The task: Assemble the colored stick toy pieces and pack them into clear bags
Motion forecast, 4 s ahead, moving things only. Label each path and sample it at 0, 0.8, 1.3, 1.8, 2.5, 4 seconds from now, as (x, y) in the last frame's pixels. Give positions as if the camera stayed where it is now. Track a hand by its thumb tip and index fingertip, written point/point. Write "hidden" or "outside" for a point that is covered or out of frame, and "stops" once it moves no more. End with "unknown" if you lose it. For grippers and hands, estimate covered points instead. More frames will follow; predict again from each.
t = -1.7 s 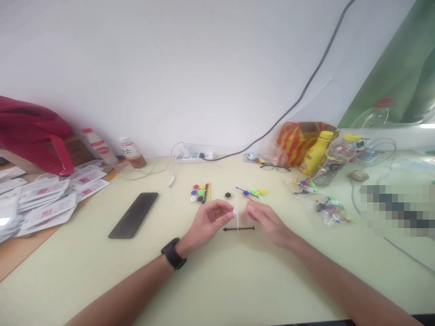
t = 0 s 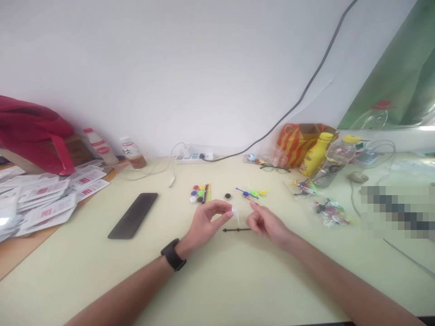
white arrow spinner: (236, 213) (239, 216) (252, 202) (287, 175) (278, 195) (275, 199)
black arrow stick: (239, 229) (239, 229) (239, 229) (239, 229) (239, 229) (223, 204)
left hand: (233, 214)/(232, 209) (239, 223)/(238, 217) (239, 237)/(242, 222) (237, 233)/(240, 227) (235, 234)/(240, 226) (220, 209)/(215, 215)
right hand: (250, 201)/(257, 231) (239, 217)/(241, 219) (250, 202)/(250, 204) (286, 179)/(286, 181) (275, 197)/(278, 199) (249, 212)/(249, 217)

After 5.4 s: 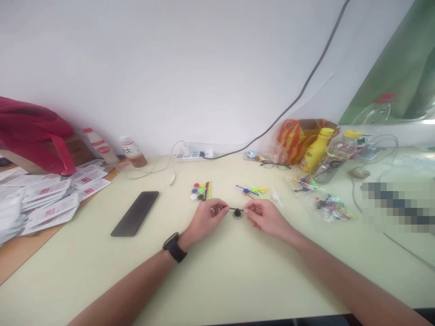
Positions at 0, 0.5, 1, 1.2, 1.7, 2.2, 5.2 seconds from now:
left hand: (230, 208)/(229, 210) (229, 209)/(227, 216) (231, 208)/(224, 218) (232, 209)/(223, 217) (230, 209)/(221, 219) (229, 220)/(242, 217) (224, 260)/(223, 264)
right hand: (243, 211)/(245, 214) (245, 209)/(246, 210) (246, 209)/(246, 209) (246, 209)/(247, 209) (246, 211)/(248, 210) (246, 209)/(248, 211) (275, 185)/(278, 183)

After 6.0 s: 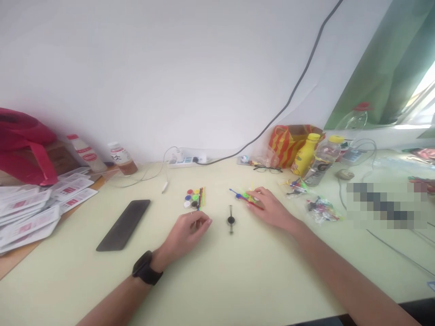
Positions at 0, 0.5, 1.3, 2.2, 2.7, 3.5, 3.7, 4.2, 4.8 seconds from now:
blue arrow spinner: (239, 196) (233, 200) (232, 211) hidden hidden (214, 215) stops
red arrow spinner: (251, 204) (252, 208) (255, 214) (245, 214) stops
green arrow spinner: (250, 199) (242, 200) (239, 214) (235, 212) (233, 212) (230, 210) stops
yellow arrow spinner: (248, 196) (242, 196) (238, 206) hidden hidden (221, 210) stops
clear plastic bag: hidden hidden hidden hidden (271, 158) (280, 147) (267, 177) (237, 198) (233, 203)
left hand: (210, 221)/(208, 228) (210, 221)/(208, 228) (236, 235)/(239, 204) (244, 218)/(240, 209) (244, 218)/(241, 207) (237, 168)/(234, 153) (243, 175)/(239, 159) (228, 186)/(225, 183) (222, 178)/(220, 184)
right hand: (251, 206)/(246, 194) (250, 205)/(240, 198) (253, 228)/(245, 202) (255, 193)/(252, 187) (270, 163)/(273, 161) (294, 139)/(295, 137) (260, 165)/(261, 162) (242, 184)/(237, 178) (238, 183)/(240, 186)

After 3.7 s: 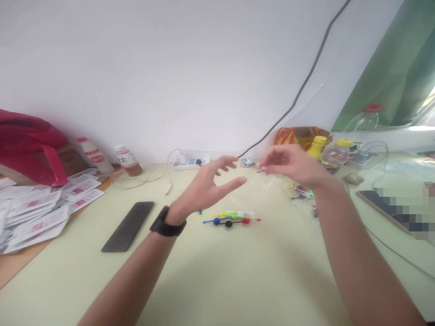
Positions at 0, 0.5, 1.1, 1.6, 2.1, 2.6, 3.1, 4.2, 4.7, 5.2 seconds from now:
clear plastic bag: (271, 183) (240, 204) (236, 209) (230, 180) (233, 192) (234, 194) (241, 186) (235, 181) (238, 184) (236, 187)
left hand: (245, 181)/(242, 164) (230, 191)/(228, 187) (225, 183)/(222, 189) (220, 173)/(218, 178) (215, 178)/(215, 175) (211, 183)/(211, 182) (241, 200)/(239, 163) (219, 167)/(226, 166) (203, 184)/(221, 176) (220, 207)/(243, 194)
right hand: (263, 171)/(264, 167) (244, 189)/(240, 183) (240, 189)/(243, 191) (245, 191)/(238, 175) (256, 195)/(242, 185) (260, 194)/(246, 181) (250, 176)/(242, 164) (264, 198)/(219, 176) (254, 200)/(230, 179) (260, 213)/(237, 177)

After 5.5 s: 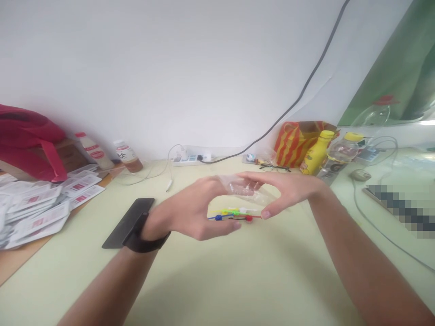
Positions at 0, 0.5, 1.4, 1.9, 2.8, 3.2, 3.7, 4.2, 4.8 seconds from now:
white arrow spinner: (243, 210) (243, 210) (243, 210) (243, 210) (243, 210) (243, 210) (243, 210) (243, 210) (242, 201)
clear plastic bag: (239, 187) (239, 200) (230, 224) (232, 190) (220, 203) (217, 203) (224, 190) (224, 185) (221, 188)
left hand: (240, 224)/(262, 201) (259, 261)/(267, 228) (229, 194)/(221, 198) (219, 188)/(246, 175) (229, 225)/(249, 198) (221, 225)/(238, 203) (224, 202)/(236, 179) (215, 194)/(222, 174) (214, 201)/(223, 178)
right hand: (264, 219)/(234, 176) (260, 244)/(223, 204) (247, 193)/(246, 190) (249, 180)/(254, 179) (258, 256)/(215, 206) (249, 233)/(217, 204) (242, 193)/(232, 196) (260, 187)/(256, 187) (243, 211)/(233, 210)

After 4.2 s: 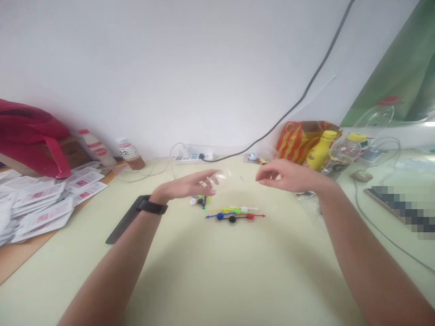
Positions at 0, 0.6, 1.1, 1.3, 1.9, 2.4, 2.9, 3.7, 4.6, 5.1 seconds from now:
white arrow spinner: (245, 209) (244, 200) (257, 159) (256, 153) (221, 192) (222, 192) (217, 187) (216, 189) (223, 191) (227, 198)
blue arrow spinner: (220, 216) (220, 216) (220, 216) (220, 216) (220, 216) (220, 216) (220, 216) (233, 207) (247, 175) (235, 193)
yellow arrow spinner: (227, 210) (227, 210) (227, 210) (227, 210) (227, 210) (227, 210) (227, 210) (235, 201) (251, 168) (246, 190)
clear plastic bag: (226, 183) (223, 186) (224, 181) (224, 181) (234, 189) (234, 187) (226, 178) (226, 179) (231, 185) (235, 193)
left hand: (217, 192)/(224, 172) (216, 199)/(225, 177) (211, 187)/(221, 177) (211, 186)/(223, 177) (224, 196)/(237, 184) (228, 194)/(239, 182) (218, 171)/(233, 170) (217, 170)/(233, 173) (228, 178)/(240, 177) (237, 184)/(248, 183)
right hand: (262, 185)/(258, 186) (245, 209)/(234, 208) (265, 157)/(265, 156) (271, 150)/(272, 150) (252, 174)/(247, 172) (253, 168)/(251, 172) (246, 200)/(243, 199) (243, 200)/(245, 203) (257, 168)/(259, 174) (255, 171)/(256, 177)

